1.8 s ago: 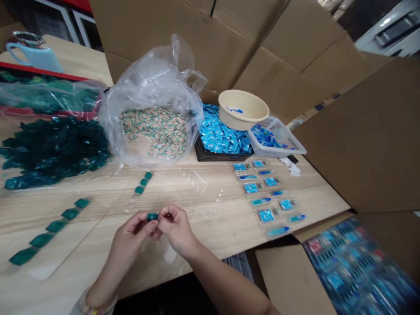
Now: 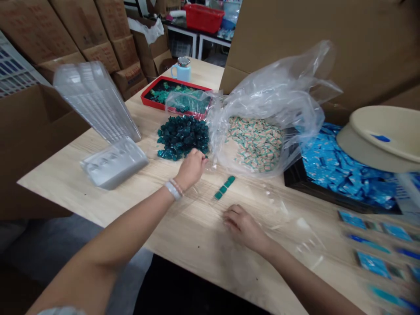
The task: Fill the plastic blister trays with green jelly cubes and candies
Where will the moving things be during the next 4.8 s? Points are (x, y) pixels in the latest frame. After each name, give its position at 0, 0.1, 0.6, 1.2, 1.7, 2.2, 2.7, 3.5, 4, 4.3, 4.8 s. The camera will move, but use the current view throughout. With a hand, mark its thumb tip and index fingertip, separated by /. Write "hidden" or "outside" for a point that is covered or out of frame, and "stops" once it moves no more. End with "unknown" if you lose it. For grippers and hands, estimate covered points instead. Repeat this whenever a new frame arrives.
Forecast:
green jelly cube: hidden hidden (219, 207) (213, 200) stops
green jelly cube: hidden hidden hidden hidden hidden (198, 126) (233, 143) (280, 268) (278, 240) (263, 226) (246, 224)
green jelly cube: hidden hidden hidden hidden hidden hidden hidden hidden (256, 253) (249, 247) (243, 238)
left hand: (205, 162)/(204, 165) (209, 173)/(207, 182) (213, 207)/(217, 209) (187, 150)/(189, 150) (180, 149)/(180, 141) (188, 117)/(186, 118) (199, 114)/(196, 115) (284, 264)/(275, 266) (265, 250)/(261, 247) (253, 256)/(258, 247) (224, 223)/(226, 224)
right hand: (227, 221)/(223, 223) (227, 221)/(224, 225) (219, 210)/(214, 206) (209, 178)/(204, 166) (194, 144)/(189, 142) (202, 127)/(201, 124) (237, 145)/(240, 143) (281, 272)/(273, 258) (275, 241)/(267, 235) (263, 228)/(256, 224) (248, 223)/(243, 225)

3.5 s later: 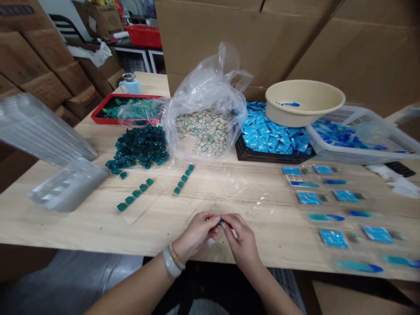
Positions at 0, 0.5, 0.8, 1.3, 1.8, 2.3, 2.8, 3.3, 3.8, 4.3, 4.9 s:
green jelly cube: (221, 221) (224, 202) (216, 197) (204, 201) stops
green jelly cube: hidden (206, 218) (205, 217) (197, 211) (190, 204) (182, 198) (211, 215) (208, 218) (213, 229) (210, 214) (207, 218)
left hand: (223, 216)/(222, 222) (211, 213)/(211, 212) (208, 223)/(212, 214) (184, 206)/(187, 206) (184, 202)/(187, 205) (185, 201)/(188, 192) (210, 212)/(211, 200) (211, 220)/(209, 215) (219, 235)/(215, 242) (201, 226)/(202, 226) (201, 226)/(206, 224)
right hand: (224, 225)/(218, 216) (223, 204)/(218, 203) (217, 199)/(212, 198) (206, 199)/(204, 203) (188, 198)/(188, 204) (206, 180)/(206, 178) (212, 220)/(211, 219) (214, 226)/(213, 227) (218, 241)/(216, 230) (210, 221)/(206, 215) (211, 220)/(206, 218)

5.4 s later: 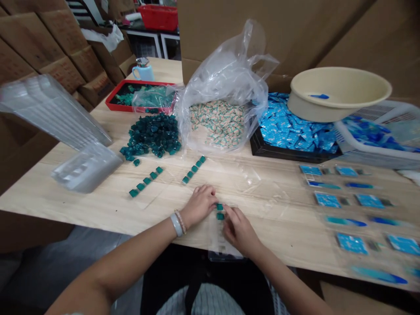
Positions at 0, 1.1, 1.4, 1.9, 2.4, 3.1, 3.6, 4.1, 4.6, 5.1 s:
clear plastic blister tray: (228, 233) (232, 234) (235, 233) (239, 231) (243, 217) stops
left hand: (218, 206)/(218, 206) (216, 210)/(216, 211) (217, 207)/(216, 209) (196, 209)/(195, 213) (176, 200)/(178, 203) (180, 188)/(179, 188) (185, 191)/(187, 191) (127, 86)/(124, 82) (156, 112)/(158, 112) (165, 136)/(168, 137)
right hand: (227, 223)/(220, 207) (220, 212)/(215, 208) (222, 213)/(217, 209) (223, 214)/(215, 205) (202, 202)/(196, 194) (205, 192)/(200, 194) (201, 189)/(198, 192) (186, 159)/(183, 161) (174, 125)/(170, 124) (169, 139)/(169, 133)

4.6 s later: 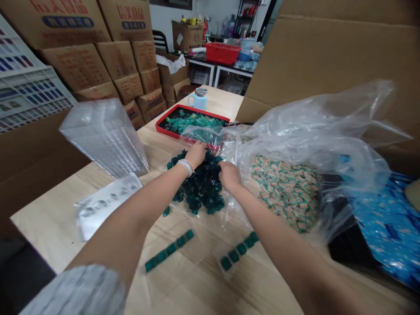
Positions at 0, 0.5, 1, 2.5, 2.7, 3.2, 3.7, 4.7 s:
green jelly cube: hidden (223, 197) (243, 227) hidden outside outside outside outside
green jelly cube: hidden hidden (218, 210) hidden outside outside outside outside
left hand: (207, 150)/(209, 150) (220, 200)/(222, 201) (227, 217)/(231, 209) unknown
right hand: (223, 171)/(217, 167) (224, 207)/(222, 193) (252, 240)/(249, 230) unknown

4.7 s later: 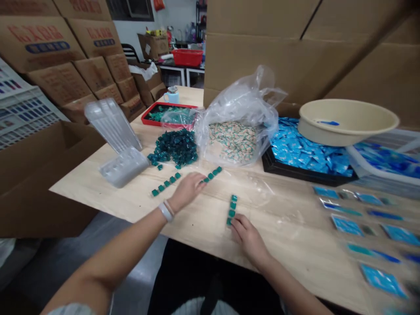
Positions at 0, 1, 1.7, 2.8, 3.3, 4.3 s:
green jelly cube: hidden (192, 145) (211, 165) (234, 231) (229, 229) hidden
green jelly cube: hidden hidden hidden (218, 220) (221, 223) (279, 206)
left hand: (206, 185)/(208, 180) (190, 144)/(191, 147) (210, 165)/(210, 170) (229, 225)/(229, 225) (221, 228)/(230, 222) (278, 209)/(269, 205)
right hand: (235, 227)/(230, 222) (194, 147)/(192, 145) (212, 170)/(208, 172) (237, 234)/(232, 229) (232, 232)/(226, 221) (289, 216)/(288, 217)

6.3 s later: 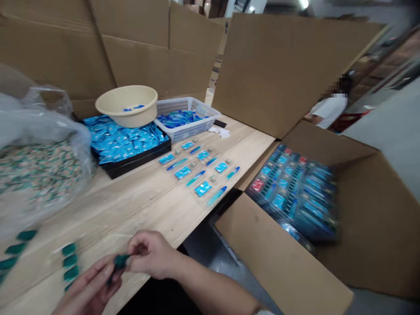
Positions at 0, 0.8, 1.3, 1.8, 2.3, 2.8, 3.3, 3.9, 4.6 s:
green jelly cube: (121, 261) (109, 255) (90, 283) (83, 275) (113, 243) (144, 192) (143, 197) stops
green jelly cube: hidden hidden (69, 288) (54, 291) (89, 257) (110, 236) (125, 222) (129, 234) (131, 233)
left hand: (116, 266)/(117, 258) (104, 257)/(108, 260) (85, 278)/(90, 280) (67, 278)/(79, 281) (112, 242)/(118, 248) (129, 217)/(131, 212) (127, 225)/(131, 212) (126, 235)/(134, 224) (128, 231)/(135, 227)
right hand: (118, 274)/(131, 256) (116, 252)/(116, 253) (96, 278)/(98, 279) (92, 268)/(106, 264) (120, 241)/(122, 236) (145, 195)/(144, 196) (132, 218)/(129, 221) (133, 232)/(131, 239) (133, 234)/(131, 231)

